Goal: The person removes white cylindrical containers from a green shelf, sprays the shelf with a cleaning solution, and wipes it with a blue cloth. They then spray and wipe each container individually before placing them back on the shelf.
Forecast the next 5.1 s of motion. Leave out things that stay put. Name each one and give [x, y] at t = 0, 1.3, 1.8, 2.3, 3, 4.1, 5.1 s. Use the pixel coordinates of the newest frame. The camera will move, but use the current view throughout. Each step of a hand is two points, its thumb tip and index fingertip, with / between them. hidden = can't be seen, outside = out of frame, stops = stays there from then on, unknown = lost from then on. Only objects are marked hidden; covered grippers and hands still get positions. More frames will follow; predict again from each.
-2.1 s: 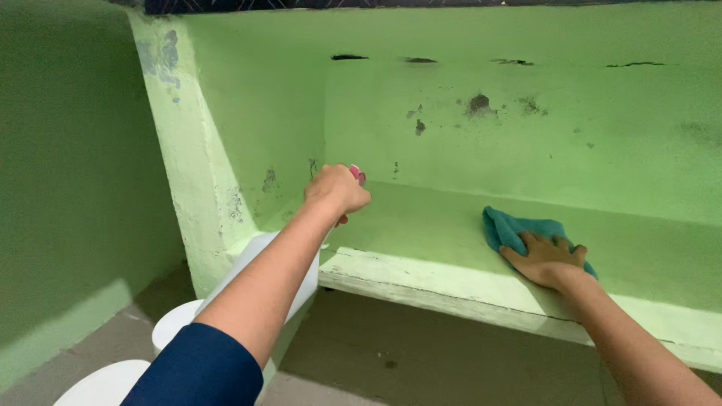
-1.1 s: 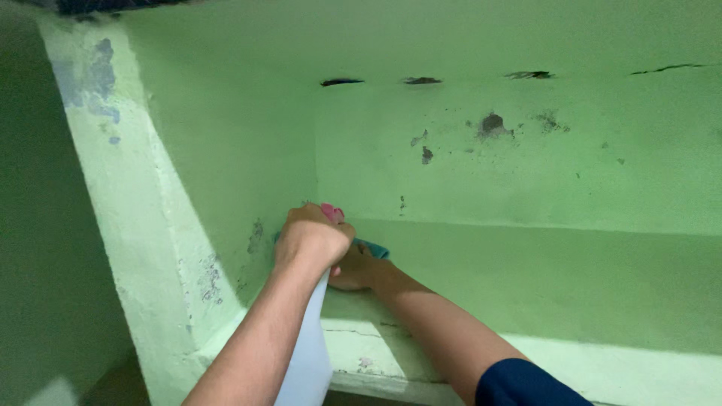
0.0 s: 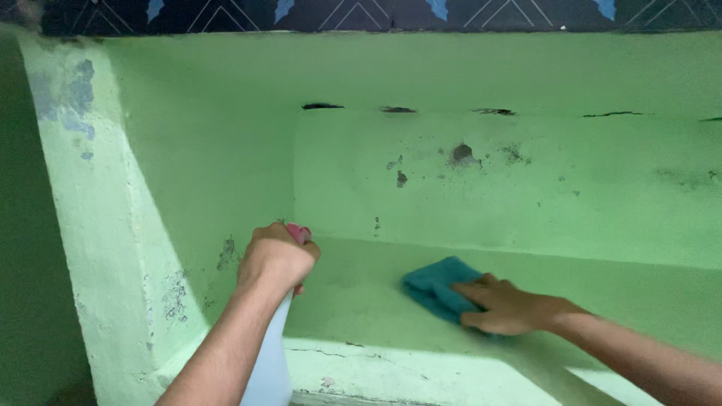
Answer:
white spray bottle with pink trigger head: [272, 355] [279, 331] [260, 335] [253, 370] outside outside outside
folded teal cleaning cloth: [449, 290] [451, 247] [615, 275] outside outside outside [567, 300]
left hand: [307, 253]/[301, 251] [315, 252]/[314, 249] [301, 250]/[292, 258] [286, 285]/[278, 305] [439, 328]/[429, 350] [458, 340]/[458, 350] [492, 340]/[495, 356]
right hand: [464, 318]/[455, 287] [451, 266]/[449, 253] [611, 296]/[613, 282] outside [667, 385]/[670, 341] [692, 385]/[688, 346] [540, 313]/[533, 284]

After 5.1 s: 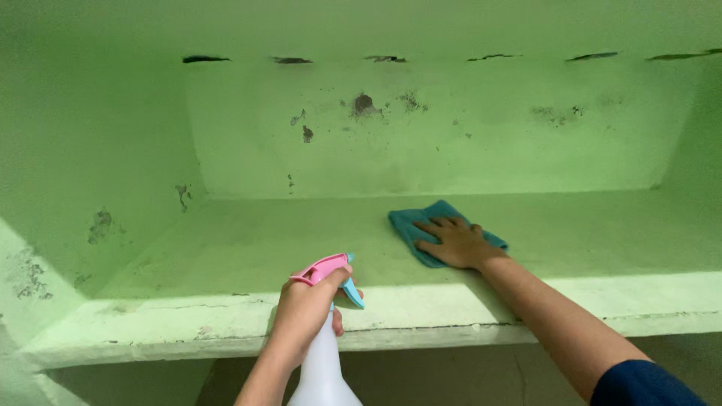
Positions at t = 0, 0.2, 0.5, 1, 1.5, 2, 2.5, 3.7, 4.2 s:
white spray bottle with pink trigger head: [323, 367] [321, 357] [319, 367] [319, 358] [319, 332] [317, 340] [313, 338] [329, 393] outside
folded teal cleaning cloth: [440, 231] [509, 231] [581, 259] [477, 258] [537, 226] [565, 267] [462, 214] [475, 245] [471, 258]
left hand: [344, 270]/[350, 284] [342, 274]/[350, 286] [341, 277]/[348, 290] [342, 275]/[347, 288] [341, 270]/[343, 285] [341, 267]/[343, 283] [340, 265]/[342, 281] [348, 271]/[354, 286] [352, 274]/[343, 301]
right hand: [416, 245]/[416, 221] [479, 241]/[484, 219] [548, 273]/[553, 242] [458, 278]/[452, 246] [507, 233]/[516, 215] [541, 280]/[553, 250] [448, 233]/[454, 208] [482, 280]/[475, 248] [460, 295]/[464, 255]

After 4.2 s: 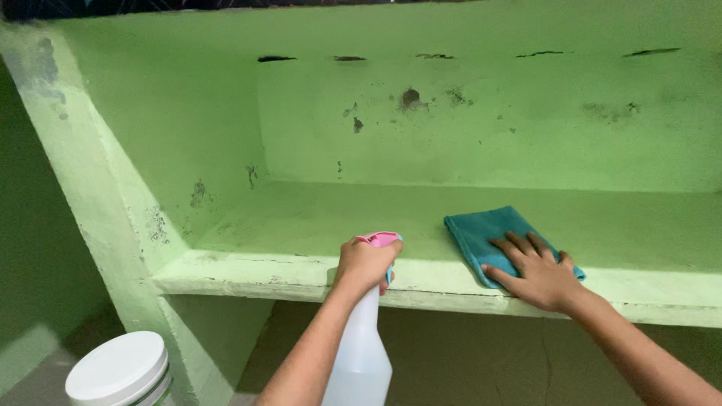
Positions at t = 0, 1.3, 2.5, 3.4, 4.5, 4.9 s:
white spray bottle with pink trigger head: [362, 344] [332, 368] [333, 339] [331, 336] [338, 336] [220, 368]
folded teal cleaning cloth: [500, 242] [524, 234] [475, 213] [456, 225] [356, 217] [408, 225]
left hand: [396, 243]/[388, 264] [357, 238]/[356, 242] [353, 242]/[356, 253] [351, 243]/[355, 250] [345, 242]/[352, 249] [246, 254]/[243, 278]
right hand: [487, 272]/[494, 239] [511, 253]/[514, 223] [455, 221]/[464, 205] [450, 244]/[457, 220] [361, 248]/[362, 223] [385, 253]/[404, 238]

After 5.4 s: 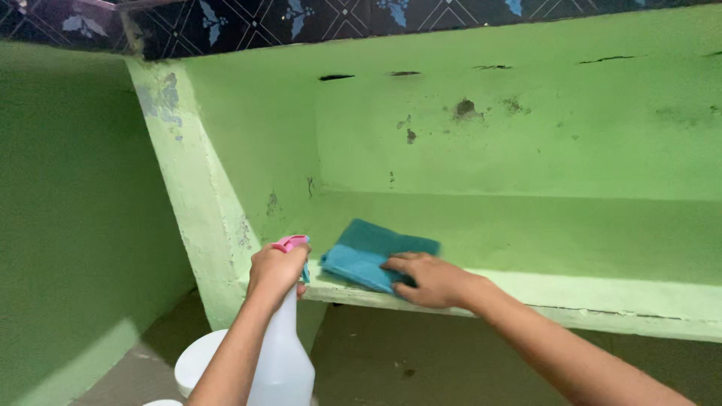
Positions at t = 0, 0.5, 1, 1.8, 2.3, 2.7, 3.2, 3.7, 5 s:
white spray bottle with pink trigger head: [282, 350] [309, 302] [338, 279] [389, 374] outside outside outside outside outside
folded teal cleaning cloth: [375, 255] [337, 217] [395, 201] [517, 234] [554, 319] outside outside outside outside
left hand: [306, 246]/[301, 261] [329, 209]/[326, 233] [369, 204]/[368, 220] [428, 248]/[423, 261] [452, 334]/[444, 337] outside outside outside outside
right hand: [395, 288]/[384, 264] [331, 243]/[330, 232] [386, 220]/[387, 207] [517, 261]/[510, 245] [594, 395]/[567, 359] outside outside outside outside

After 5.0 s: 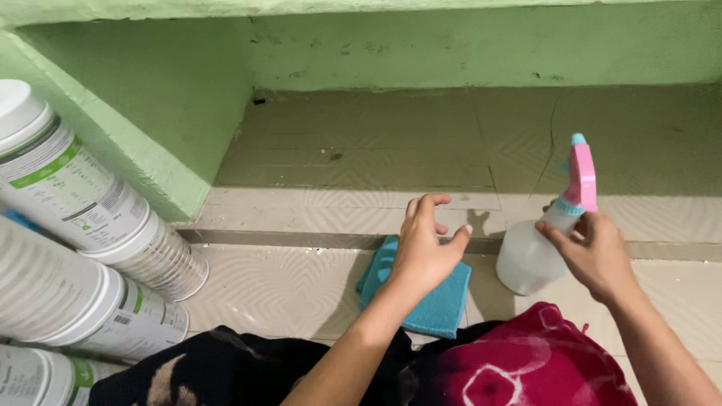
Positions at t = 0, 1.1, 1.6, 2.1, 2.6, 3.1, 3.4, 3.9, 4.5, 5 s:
white spray bottle with pink trigger head: [544, 235] [534, 265] [534, 265] [534, 265] [534, 265] [534, 265] [534, 265] [534, 265] [548, 254] [531, 265]
white cylindrical container with green label: [62, 175] [62, 175] [62, 175] [43, 168] [41, 167] [210, 167] [323, 194] [357, 225] [349, 238] [349, 237]
left hand: [467, 230]/[447, 199] [96, 156]/[31, 125] outside [52, 262]/outside [84, 274]/outside [160, 264]/[85, 219] [311, 275]/[236, 207] [374, 267]/[335, 226] [367, 271]/[336, 238] [352, 261]/[334, 240]
right hand: [542, 229]/[554, 216] [362, 150]/[347, 135] outside outside/[41, 133] outside [157, 224]/[188, 143] [285, 251]/[313, 183] [502, 186]/[498, 170] [551, 202]/[595, 167] [556, 145]/[551, 128]

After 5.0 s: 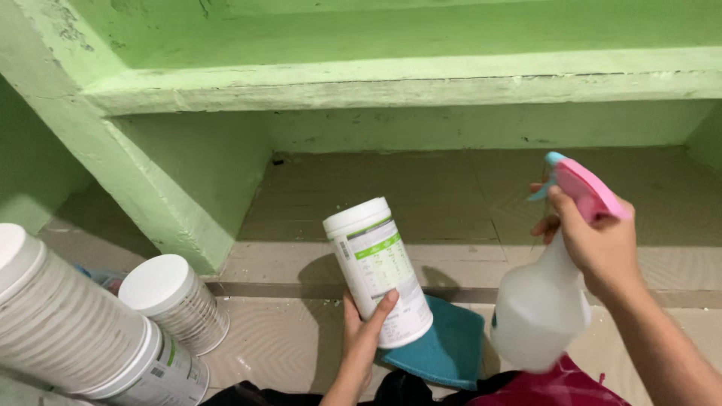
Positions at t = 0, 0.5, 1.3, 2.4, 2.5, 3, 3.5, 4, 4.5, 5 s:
white spray bottle with pink trigger head: [547, 288] [500, 359] [504, 373] [499, 367] [500, 363] [505, 361] [507, 370] [510, 362] [528, 261] [547, 229]
white cylindrical container with green label: [379, 273] [384, 281] [381, 272] [383, 282] [382, 280] [382, 280] [380, 281] [379, 281] [371, 278] [365, 281]
left hand: [393, 293]/[369, 276] [396, 303]/[370, 285] [386, 293]/[352, 290] [377, 296]/[370, 283] [374, 295]/[370, 282] [377, 296]/[363, 285] [382, 296]/[359, 284] [377, 294]/[359, 286] [364, 290]/[359, 291] [354, 289]/[366, 286]
right hand: [555, 193]/[548, 179] [440, 286]/[423, 263] [438, 280]/[420, 262] [433, 286]/[416, 265] [434, 283]/[420, 267] [454, 278]/[432, 250] [447, 281]/[431, 267] [446, 258]/[448, 253] [520, 210]/[518, 204] [558, 181]/[558, 177]

